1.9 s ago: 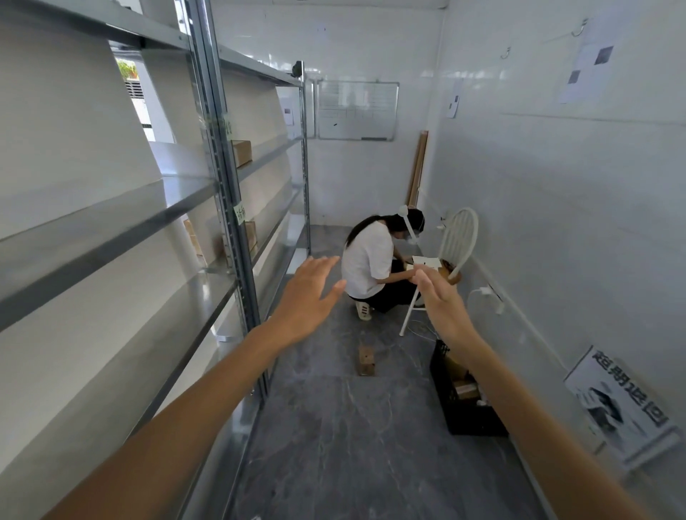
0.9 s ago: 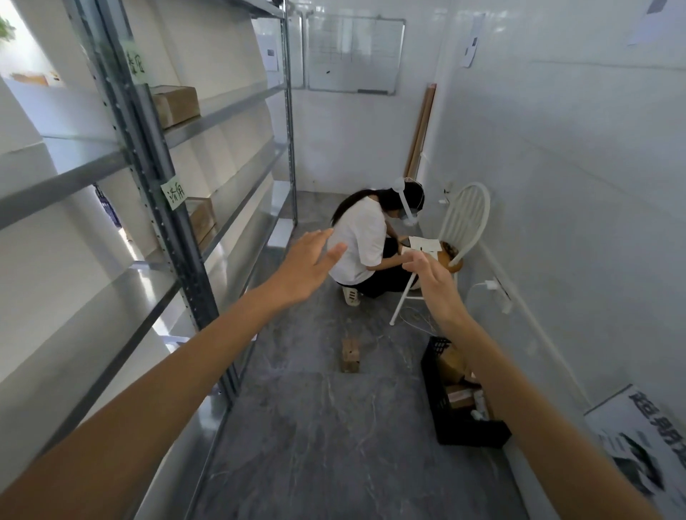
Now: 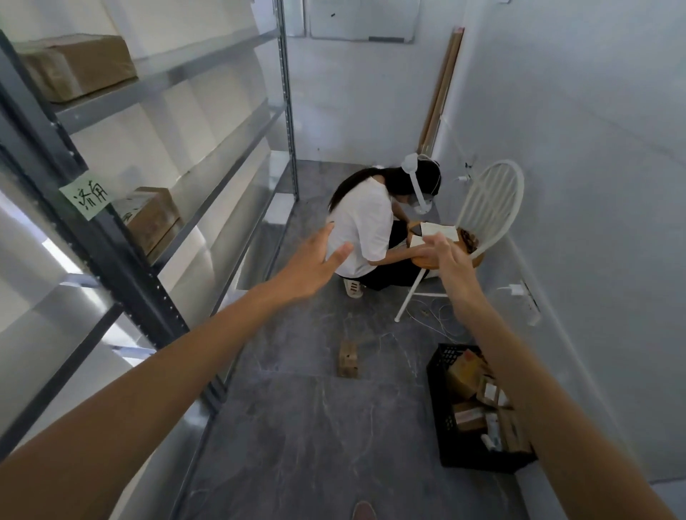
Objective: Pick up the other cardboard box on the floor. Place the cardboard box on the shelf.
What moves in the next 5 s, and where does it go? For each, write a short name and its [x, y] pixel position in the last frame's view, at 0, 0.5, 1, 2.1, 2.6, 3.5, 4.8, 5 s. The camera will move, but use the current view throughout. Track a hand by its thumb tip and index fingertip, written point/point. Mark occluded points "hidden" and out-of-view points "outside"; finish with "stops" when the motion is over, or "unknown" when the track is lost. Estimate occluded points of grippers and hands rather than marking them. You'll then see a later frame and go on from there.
small brown cardboard box with red print: [347, 359] [347, 359] [347, 359] [347, 359] [348, 348] [342, 189] [296, 56] [283, 58]
left hand: [351, 245]/[332, 221] [379, 237]/[362, 222] [357, 219]/[347, 213] [333, 327]/[332, 321] [344, 344]/[346, 344] [324, 188]/[329, 183] [277, 58]/[289, 73] [264, 64]/[276, 78]
right hand: [437, 234]/[412, 245] [428, 228]/[420, 231] [388, 220]/[383, 228] [359, 329]/[360, 329] [352, 342]/[354, 343] [358, 188]/[352, 178] [328, 58]/[320, 39] [319, 62]/[310, 40]

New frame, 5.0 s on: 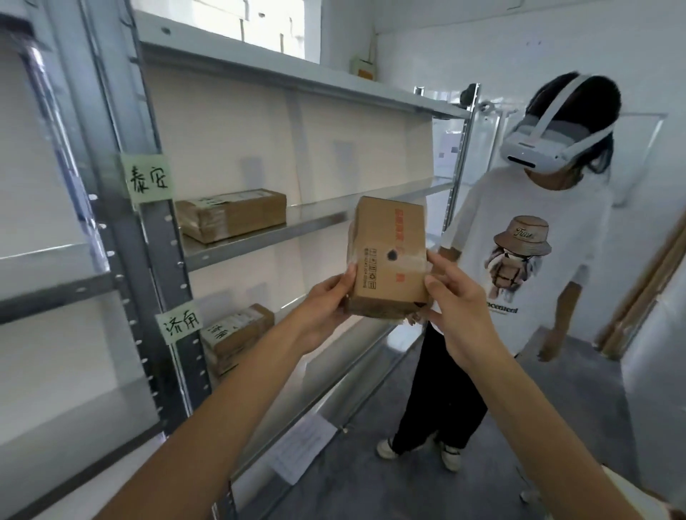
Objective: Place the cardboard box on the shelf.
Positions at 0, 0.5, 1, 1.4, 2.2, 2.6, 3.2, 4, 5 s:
small brown cardboard box with red print: [387, 257] [315, 281] [50, 312] outside hidden hidden hidden hidden hidden
left hand: [353, 266]/[371, 276] [273, 306]/[295, 308] outside/[42, 346] unknown
right hand: [427, 277]/[423, 248] [365, 299]/[357, 264] [119, 329]/[130, 278] outside unknown

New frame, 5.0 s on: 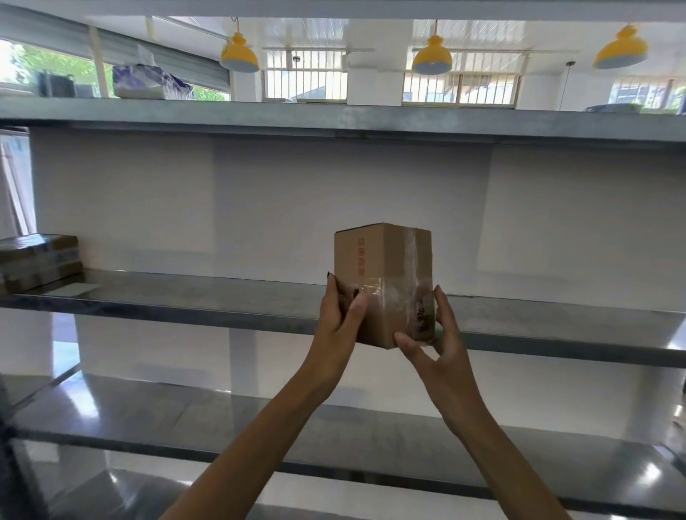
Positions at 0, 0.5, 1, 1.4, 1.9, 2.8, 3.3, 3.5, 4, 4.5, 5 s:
small brown cardboard box with red print: [385, 283] [401, 283] [390, 279] [384, 277] [393, 271] [410, 284] [402, 285] [395, 291] [394, 279] [401, 290] [351, 298]
left hand: [370, 296]/[349, 264] [381, 302]/[363, 268] [404, 311]/[363, 273] [401, 315]/[354, 272] [395, 300]/[368, 267] [359, 276]/[375, 266] [376, 304]/[352, 267] [366, 301]/[352, 282] [347, 264]/[345, 262] [339, 281]/[351, 262] [289, 285]/[304, 272]
right hand: [395, 332]/[433, 283] [439, 328]/[442, 301] [441, 337]/[434, 299] [419, 342]/[417, 304] [415, 331]/[424, 296] [413, 323]/[418, 319] [429, 313]/[436, 299] [456, 291]/[455, 267] [437, 296]/[449, 270] [436, 307]/[445, 278] [386, 316]/[392, 286]

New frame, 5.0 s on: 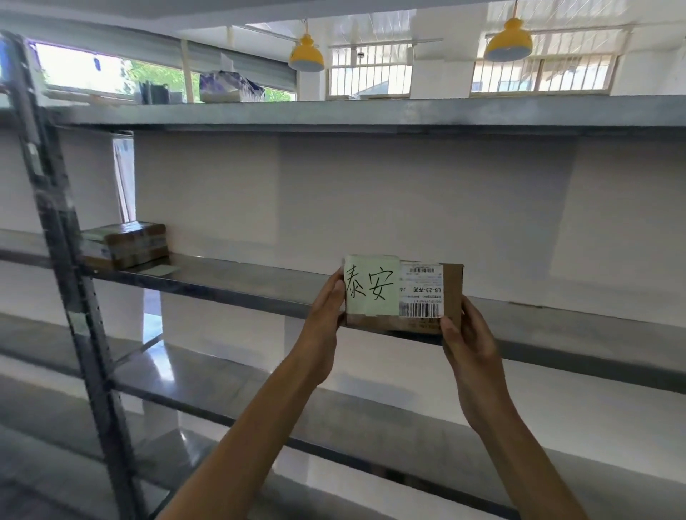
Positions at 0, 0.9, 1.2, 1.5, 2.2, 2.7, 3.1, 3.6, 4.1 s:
small brown cardboard box with red print: [403, 296] [185, 289] [127, 298] [125, 295] [147, 260] [126, 249] [101, 259] [89, 290] [48, 312]
left hand: [342, 278]/[357, 267] [152, 305]/[151, 273] [101, 318]/[98, 284] [102, 314]/[99, 281] [126, 275]/[122, 249] [104, 258]/[107, 237] [78, 266]/[89, 245] [68, 296]/[69, 273] [24, 320]/[36, 296]
right hand: [439, 318]/[447, 287] [216, 306]/[233, 277] [160, 315]/[169, 290] [156, 309]/[160, 287] [171, 274]/[183, 255] [146, 262]/[159, 246] [118, 273]/[128, 258] [106, 300]/[124, 287] [58, 322]/[87, 306]

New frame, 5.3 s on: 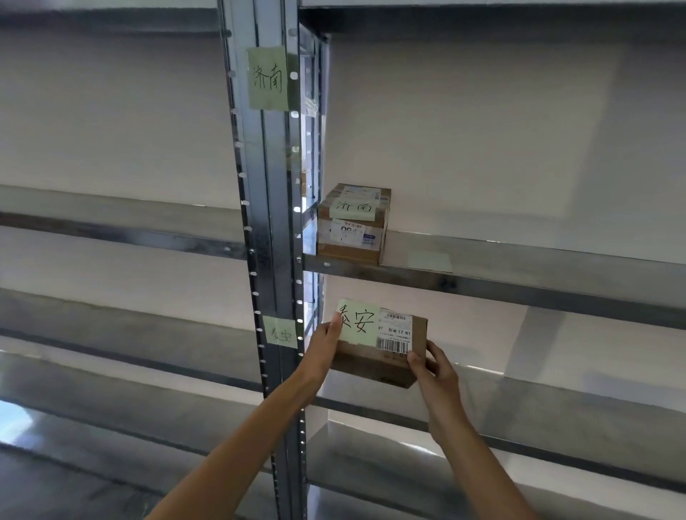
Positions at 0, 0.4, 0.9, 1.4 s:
small brown cardboard box with red print: [377, 344] [364, 338] [354, 344] [349, 354]
left hand: [338, 314]/[348, 321] [345, 316]/[344, 329] [337, 328]/[333, 334] [334, 348]/[327, 343]
right hand: [408, 351]/[419, 337] [389, 337]/[397, 332] [372, 346]/[382, 342] [368, 363]/[372, 357]

